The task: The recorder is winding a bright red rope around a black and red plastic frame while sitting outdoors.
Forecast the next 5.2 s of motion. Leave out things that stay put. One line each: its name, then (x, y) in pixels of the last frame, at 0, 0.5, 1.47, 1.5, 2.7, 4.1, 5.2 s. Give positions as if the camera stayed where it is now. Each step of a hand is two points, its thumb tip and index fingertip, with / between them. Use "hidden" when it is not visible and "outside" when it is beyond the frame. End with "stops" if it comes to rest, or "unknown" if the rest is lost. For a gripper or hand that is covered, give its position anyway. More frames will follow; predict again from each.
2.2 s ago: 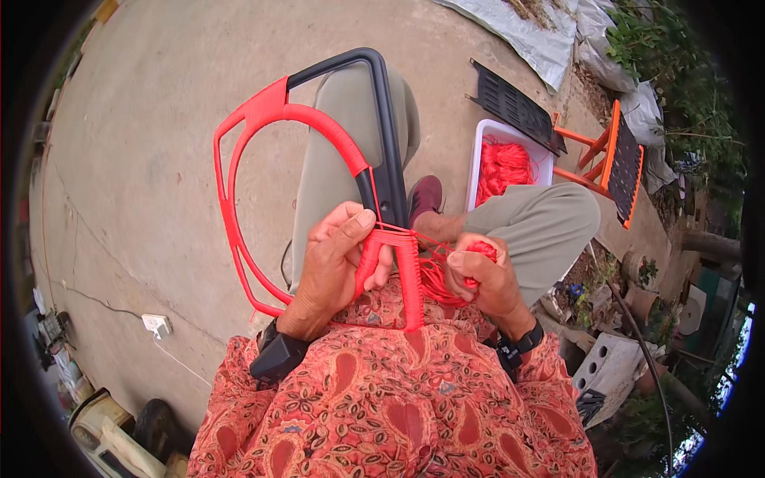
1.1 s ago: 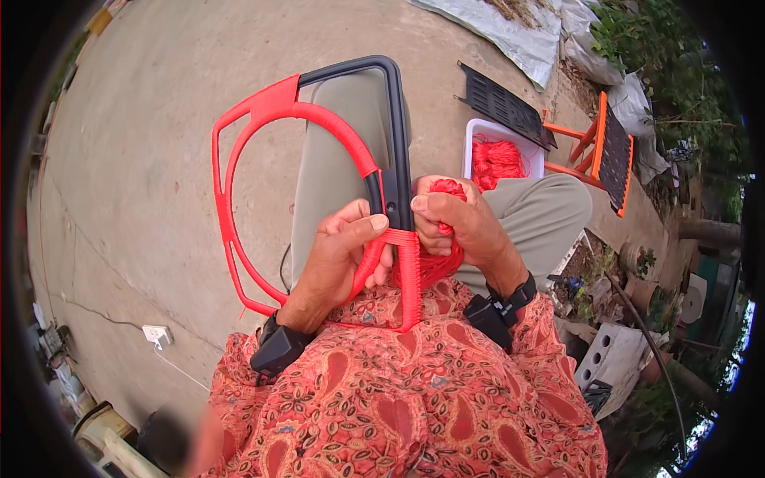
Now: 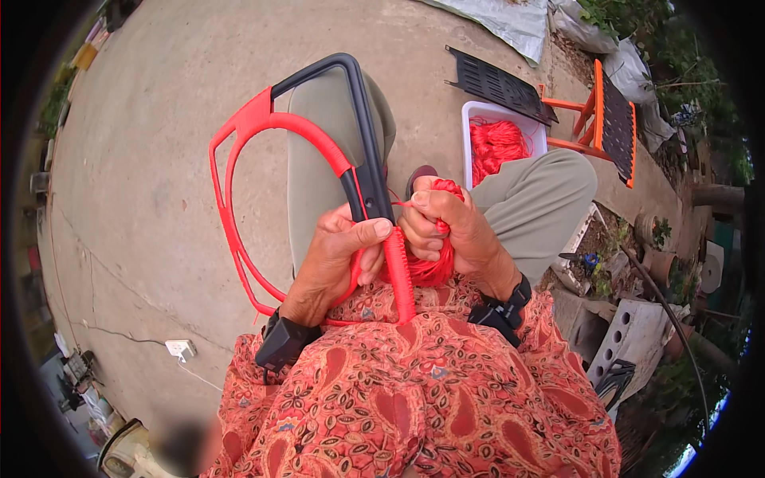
black and red plastic frame: (308, 191) (308, 189) (299, 190) (299, 190) (285, 195) (295, 193) (297, 206)
bundle of red rope: (440, 237) (446, 226) (446, 253) (448, 252) (422, 104) (289, 172) (606, 194)
left hand: (388, 224)/(384, 223) (373, 216)/(383, 227) (384, 217)/(383, 222) (385, 218)/(383, 223) (388, 227)/(389, 231) (373, 218)/(378, 222) (373, 217)/(369, 225)
right hand: (420, 192)/(434, 211) (428, 179)/(446, 205) (452, 256)/(438, 236) (452, 262)/(441, 241) (408, 111)/(411, 79) (383, 188)/(379, 164) (668, 171)/(643, 162)

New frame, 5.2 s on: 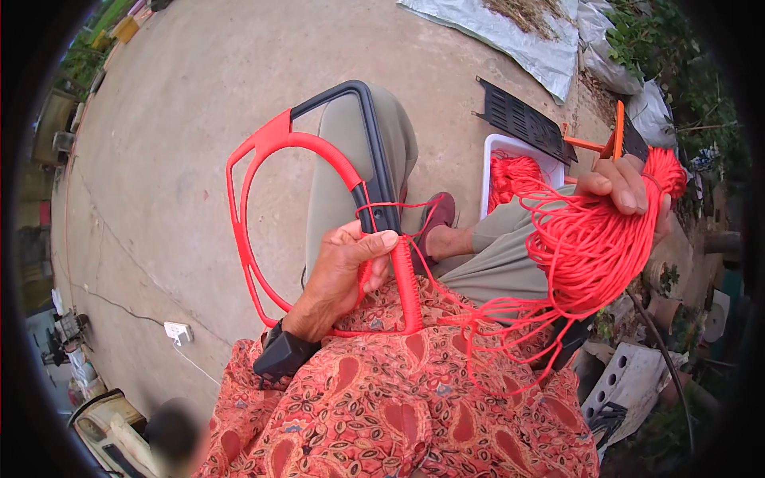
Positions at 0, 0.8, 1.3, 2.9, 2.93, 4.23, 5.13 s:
black and red plastic frame: (320, 213) (323, 205) (322, 204) (326, 202) (323, 203) (322, 196) (309, 206)
bundle of red rope: (604, 233) (468, 237) (493, 239) (451, 253) (458, 251) (504, 214) (319, 192)
left hand: (391, 234)/(385, 240) (388, 226)/(390, 236) (390, 232)/(391, 242) (406, 242)/(402, 239) (404, 244)/(400, 241) (395, 249)/(398, 247) (375, 244)/(378, 247)
right hand: (671, 216)/(648, 206) (458, 219)/(440, 207) (480, 233)/(483, 231) (440, 243)/(444, 252) (450, 237)/(453, 245) (495, 206)/(504, 185) (346, 198)/(343, 171)

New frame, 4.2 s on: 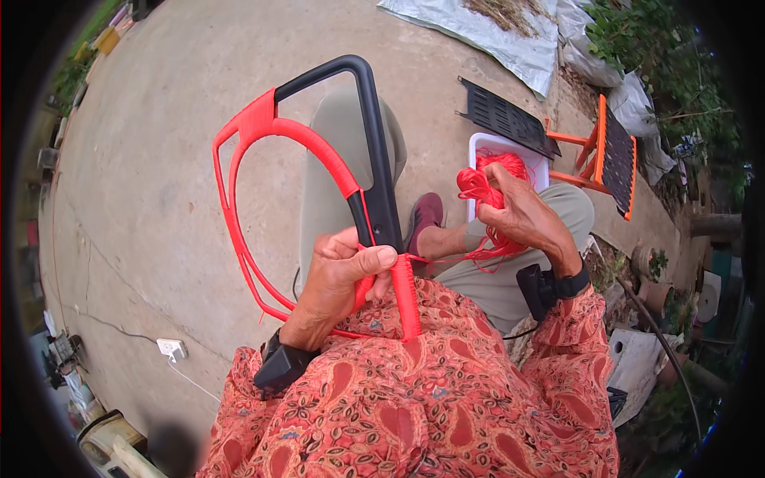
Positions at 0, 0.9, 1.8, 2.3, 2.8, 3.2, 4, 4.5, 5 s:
black and red plastic frame: (313, 201) (300, 212) (309, 205) (311, 210) (315, 219) (317, 215) (324, 200) (322, 199) (317, 197)
bundle of red rope: (493, 209) (311, 197) (334, 216) (334, 216) (314, 225) (297, 231) (597, 250) (546, 221) (574, 242)
left hand: (389, 250)/(391, 248) (369, 246)/(372, 249) (371, 236)/(375, 240) (378, 240)/(381, 242) (387, 247)/(387, 237) (386, 238)/(388, 247) (381, 230)/(384, 237) (378, 234)/(378, 233) (380, 234)/(385, 236)
right hand: (483, 203)/(491, 181) (337, 202)/(333, 176) (381, 192)/(367, 177) (452, 200)/(453, 196) (328, 221)/(324, 205) (301, 216)/(301, 209) (613, 212)/(612, 193) (547, 223)/(567, 192) (553, 226)/(568, 209)

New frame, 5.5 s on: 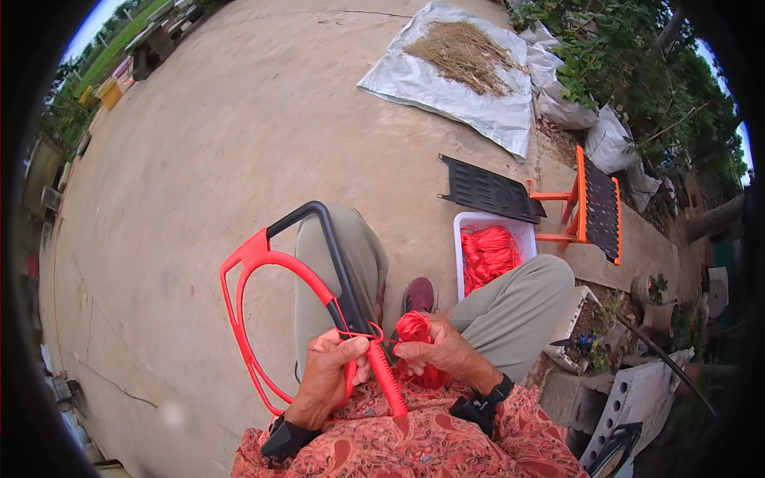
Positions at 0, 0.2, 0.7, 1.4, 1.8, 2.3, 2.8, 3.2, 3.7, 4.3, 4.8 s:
bundle of red rope: (421, 349) (455, 340) (409, 340) (427, 319) (416, 323) (415, 329) (414, 323) (413, 325) (419, 333) (416, 332) (424, 324)
left hand: (361, 338)/(366, 338) (360, 335)/(365, 336) (363, 332)/(370, 333) (365, 333)/(370, 337) (347, 324)/(359, 328) (351, 336)/(355, 342) (381, 329)/(385, 331) (383, 328)/(383, 329) (383, 341)/(380, 339) (374, 339)/(379, 333) (374, 340)/(378, 336)
right hand: (395, 357)/(390, 352) (441, 328)/(444, 330) (387, 345)/(387, 346) (412, 306)/(410, 309) (398, 306)/(411, 311) (394, 311)/(408, 319) (389, 313)/(405, 323) (392, 308)/(398, 318) (401, 314)/(403, 324) (393, 319)/(406, 329) (399, 312)/(412, 324)

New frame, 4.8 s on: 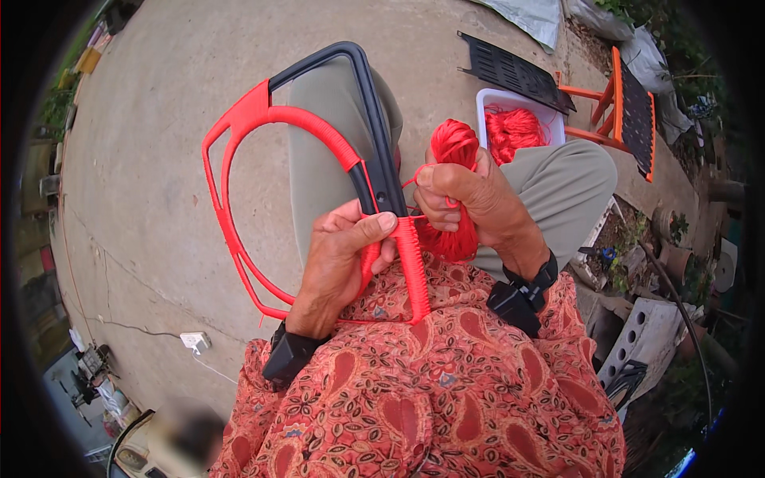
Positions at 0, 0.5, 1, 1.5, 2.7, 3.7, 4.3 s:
black and red plastic frame: (311, 185) (311, 189) (303, 186) (294, 196) (309, 208) (305, 191) (318, 190)
bundle of red rope: (452, 191) (479, 202) (477, 218) (316, 187) (334, 121) (321, 161) (455, 130)
left hand: (389, 215)/(392, 210) (386, 216)/(389, 212) (388, 219)/(392, 214) (390, 235)/(395, 226) (393, 222)/(389, 206) (379, 214)/(385, 207) (373, 216)/(373, 211)
right hand: (420, 172)/(436, 190) (473, 159)/(452, 167) (475, 220)/(473, 199) (359, 198)/(343, 172) (353, 209)/(348, 196) (387, 201)/(387, 180) (516, 107)/(500, 112)

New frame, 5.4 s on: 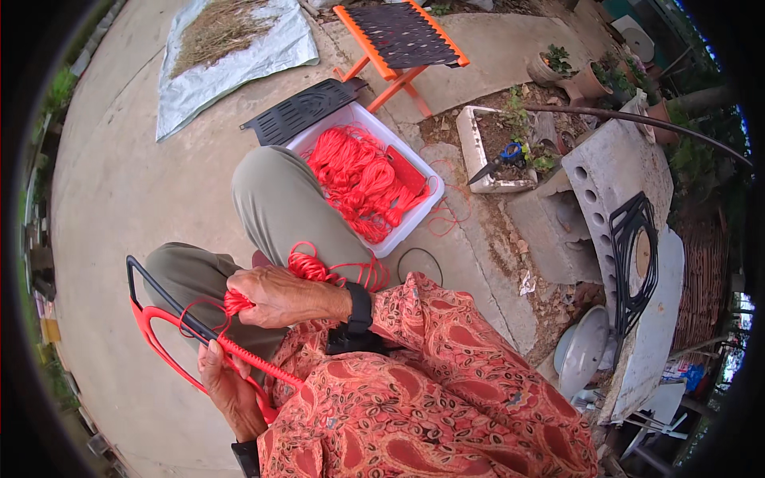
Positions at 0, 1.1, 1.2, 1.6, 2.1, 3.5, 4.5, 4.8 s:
black and red plastic frame: (209, 347) (188, 348) (201, 347) (206, 369) (208, 357) (205, 345) (206, 348) (200, 356)
bundle of red rope: (281, 281) (322, 209) (285, 245) (269, 286) (231, 264) (255, 305) (263, 288) (261, 285)
left hand: (209, 341)/(216, 339) (227, 334)/(234, 328) (233, 314)/(241, 314) (211, 327)/(218, 325) (198, 320)/(204, 317) (247, 318)/(247, 314) (221, 319)/(230, 321) (225, 311)/(234, 310)
right hand: (246, 308)/(242, 293) (301, 202)/(302, 193) (257, 240)/(254, 223) (256, 296)/(255, 284) (172, 238)/(182, 244) (230, 300)/(243, 293) (231, 281)/(238, 265) (228, 277)/(234, 266)

